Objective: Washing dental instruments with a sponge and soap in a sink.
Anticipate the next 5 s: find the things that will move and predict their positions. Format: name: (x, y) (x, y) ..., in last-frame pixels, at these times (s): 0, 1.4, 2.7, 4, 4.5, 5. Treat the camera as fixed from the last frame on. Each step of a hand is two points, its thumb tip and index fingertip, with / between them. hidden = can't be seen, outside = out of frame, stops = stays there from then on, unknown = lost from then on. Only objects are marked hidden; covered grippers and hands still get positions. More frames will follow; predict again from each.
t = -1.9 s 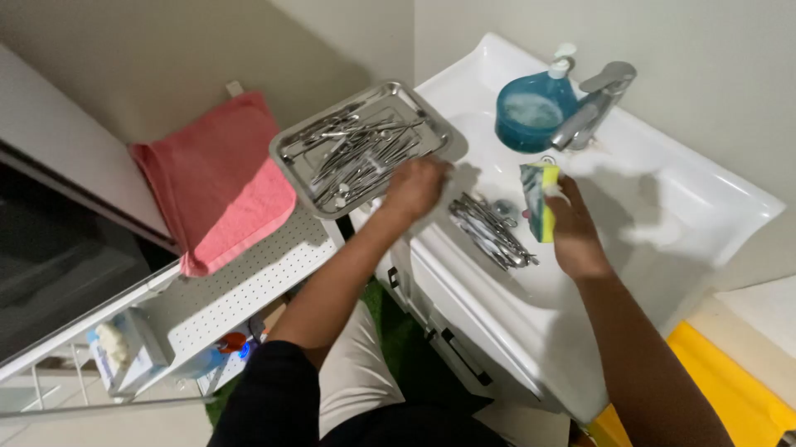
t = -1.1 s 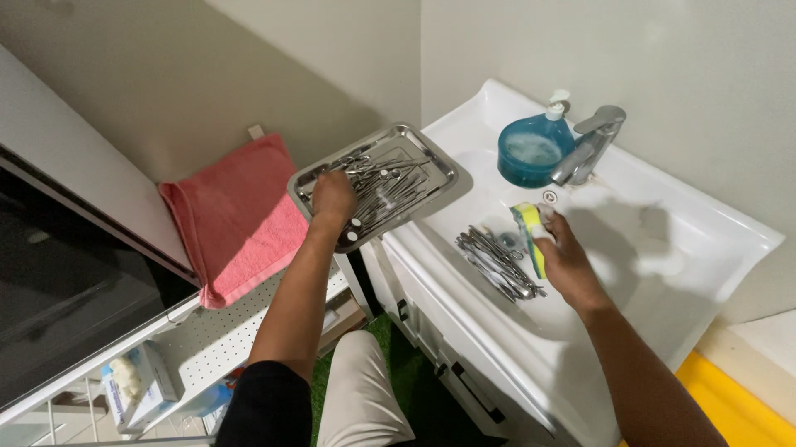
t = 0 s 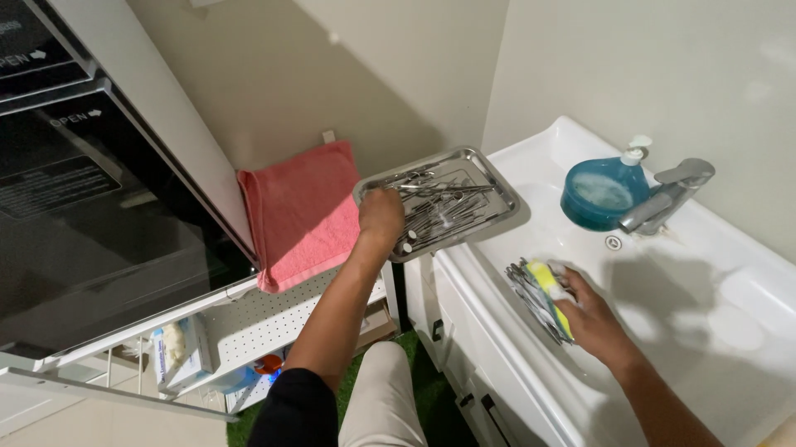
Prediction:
yellow and green sponge: (551, 296) (587, 280) (616, 249) (611, 273) (664, 205) (662, 206)
small bunch of steel dental instruments: hidden (536, 266) (560, 285) (564, 271) (568, 268) (570, 268)
left hand: (392, 204)/(392, 205) (532, 256)/(540, 254) (546, 302)/(568, 291) stops
right hand: (557, 299)/(560, 269) (582, 285)/(601, 253) (636, 278)/(629, 253) (598, 301)/(654, 260) (666, 234)/(646, 212) (663, 245)/(641, 219)

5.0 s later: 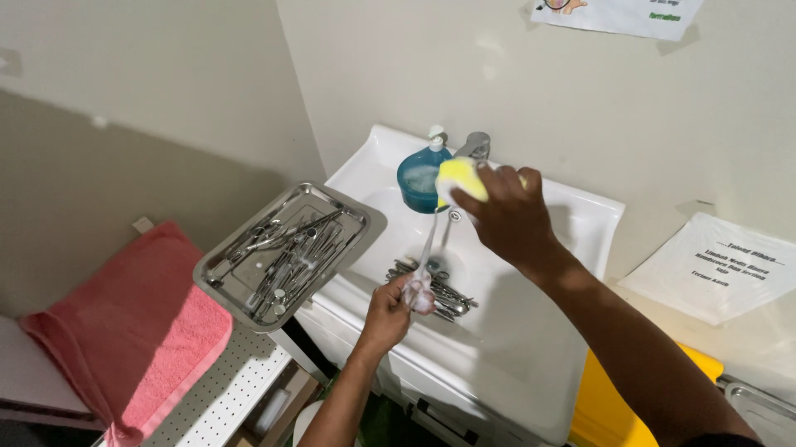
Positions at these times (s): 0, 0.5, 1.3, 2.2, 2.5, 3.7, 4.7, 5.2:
yellow and green sponge: (459, 181) (455, 187) (454, 236) (444, 266) (438, 255) (447, 214) (437, 256) (453, 248)
left hand: (421, 290)/(430, 277) (420, 284)/(430, 281) (411, 286)/(421, 270) (418, 291)/(426, 269) (412, 297)/(426, 269) (423, 292)/(430, 276) (423, 287)/(428, 275) (410, 279)/(417, 267)
right hand: (474, 211)/(451, 197) (465, 222)/(443, 203) (455, 258)/(458, 216) (455, 301)/(440, 254) (458, 280)/(432, 266) (469, 233)/(440, 226) (433, 272)/(431, 234) (449, 256)/(476, 205)

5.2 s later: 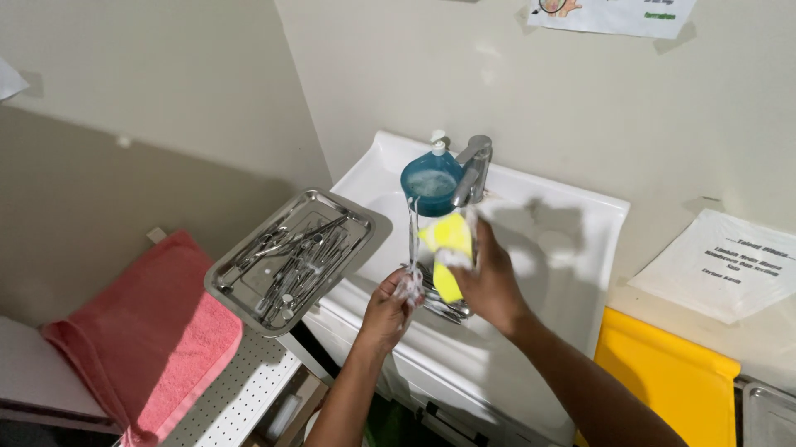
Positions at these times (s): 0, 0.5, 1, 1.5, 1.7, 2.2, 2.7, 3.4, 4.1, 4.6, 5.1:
yellow and green sponge: (449, 251) (456, 227) (448, 243) (464, 242) (466, 240) (469, 232) (470, 234) (520, 203) (457, 254) (493, 223) (441, 272)
small bunch of steel dental instruments: (414, 252) (427, 257) (423, 253) (431, 254) (436, 256) (441, 256) (442, 260) (442, 262) (437, 280) (426, 254) (437, 246)
left hand: (411, 282)/(417, 271) (427, 286)/(432, 275) (426, 289)/(431, 276) (431, 292)/(434, 281) (432, 293)/(437, 281) (433, 294)/(437, 277) (434, 293)/(442, 280) (439, 294)/(447, 287) (440, 291)/(445, 286) (427, 291)/(435, 281) (425, 290)/(438, 279)
right hand: (446, 259)/(471, 208) (449, 233)/(479, 199) (446, 252)/(472, 204) (465, 245)/(472, 200) (462, 244)/(471, 198) (454, 249)/(472, 203) (461, 241)/(474, 203) (494, 209)/(538, 175) (466, 270)/(460, 213) (496, 210)/(481, 195) (452, 296)/(441, 253)

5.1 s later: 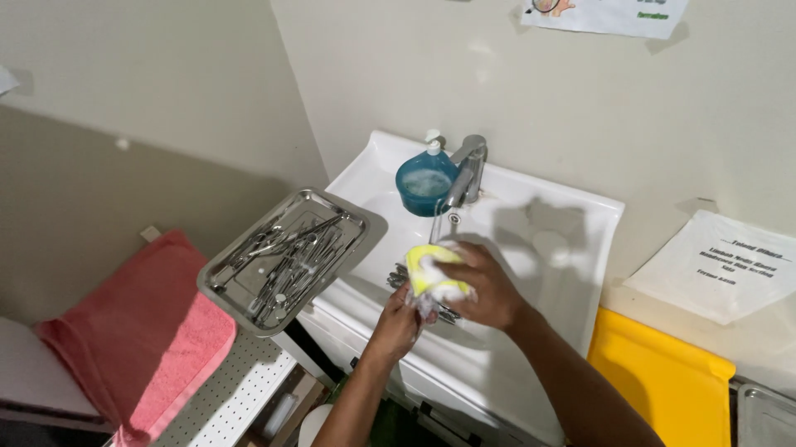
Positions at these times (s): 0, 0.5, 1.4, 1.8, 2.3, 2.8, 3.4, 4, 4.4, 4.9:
yellow and green sponge: (434, 272) (472, 256) (440, 202) (433, 231) (404, 256) (441, 215) (438, 215) (416, 235) (407, 249) (446, 202)
small bunch of steel dental instruments: (430, 246) (444, 266) (399, 237) (394, 238) (397, 237) (402, 243) (398, 243) (391, 242) (403, 229) (398, 238)
left hand: (418, 290)/(431, 278) (439, 298)/(447, 293) (408, 256)/(411, 242) (389, 254)/(403, 249) (396, 265)/(401, 245) (397, 262)/(401, 247) (389, 267)/(390, 239) (387, 273)/(377, 242) (397, 271)/(390, 242) (391, 257)/(391, 251)
right hand: (445, 295)/(434, 253) (468, 259)/(458, 229) (438, 231)/(446, 184) (432, 259)/(441, 212) (429, 282)/(402, 262) (449, 251)/(432, 225) (445, 242)/(439, 214) (435, 265)/(412, 237) (432, 277)/(404, 254) (453, 229)/(441, 210)

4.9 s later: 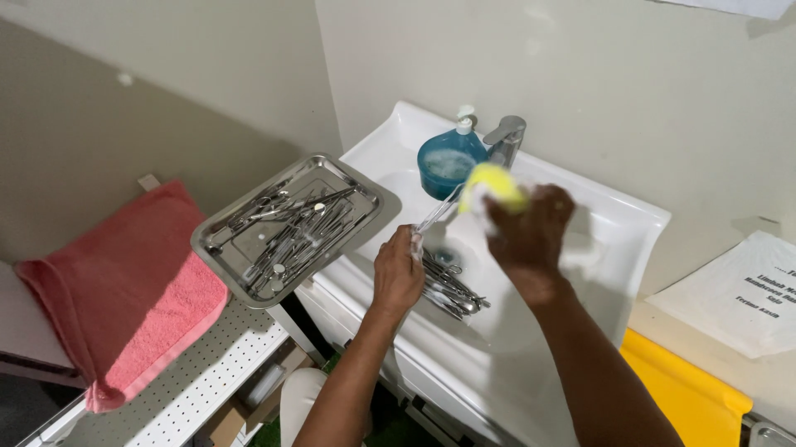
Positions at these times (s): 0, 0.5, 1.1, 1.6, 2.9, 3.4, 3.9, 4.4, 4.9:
yellow and green sponge: (490, 190) (486, 197) (464, 206) (498, 190) (416, 245) (403, 266) (408, 260) (408, 259) (460, 211)
small bunch of steel dental instruments: (428, 222) (432, 225) (430, 226) (451, 273) hidden hidden hidden hidden hidden
small bunch of steel dental instruments: hidden hidden hidden hidden hidden hidden hidden (290, 239) (417, 241)
left hand: (417, 242)/(417, 235) (417, 246)/(421, 241) (415, 244)/(417, 244) (418, 282)/(429, 258) (329, 243)/(332, 238) (277, 246)/(278, 244) (262, 252)/(256, 243) (277, 263)/(283, 233) (419, 265)/(419, 250)
right hand: (493, 221)/(484, 198) (484, 210)/(487, 205) (478, 234)/(457, 216) (488, 211)/(506, 181) (438, 277)/(425, 237) (428, 290)/(407, 255) (432, 288)/(410, 247) (430, 286)/(414, 247) (457, 239)/(473, 201)

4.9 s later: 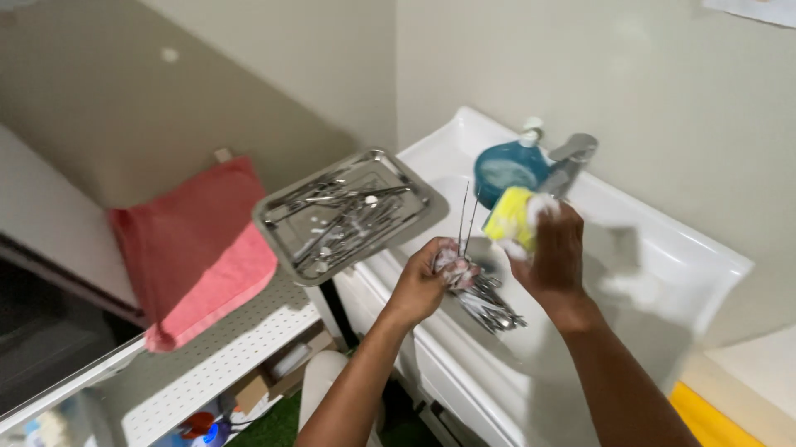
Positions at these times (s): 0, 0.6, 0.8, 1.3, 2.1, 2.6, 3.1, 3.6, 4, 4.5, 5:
yellow and green sponge: (514, 217) (538, 211) (518, 220) (521, 211) (491, 255) (492, 258) (498, 251) (496, 244) (550, 187) (542, 199) (563, 189)
small bunch of steel dental instruments: (463, 241) (469, 244) (465, 236) (470, 237) (488, 240) (493, 237) (500, 233) (480, 271) (495, 252) (493, 247) (501, 246)
left hand: (461, 266)/(463, 250) (468, 265)/(469, 248) (468, 261)/(473, 241) (465, 274)/(479, 240) (474, 283)/(487, 258) (469, 281)/(487, 262) (472, 282)/(487, 259) (475, 281)/(491, 262) stops
right hand: (504, 245)/(530, 209) (525, 232)/(562, 197) (513, 247)/(533, 205) (503, 239)/(523, 203) (514, 283)/(500, 260) (525, 286)/(498, 256) (530, 266)/(494, 254) (526, 268)/(492, 249) (536, 220)/(531, 194) (563, 231)/(532, 205) (547, 225)/(536, 203)

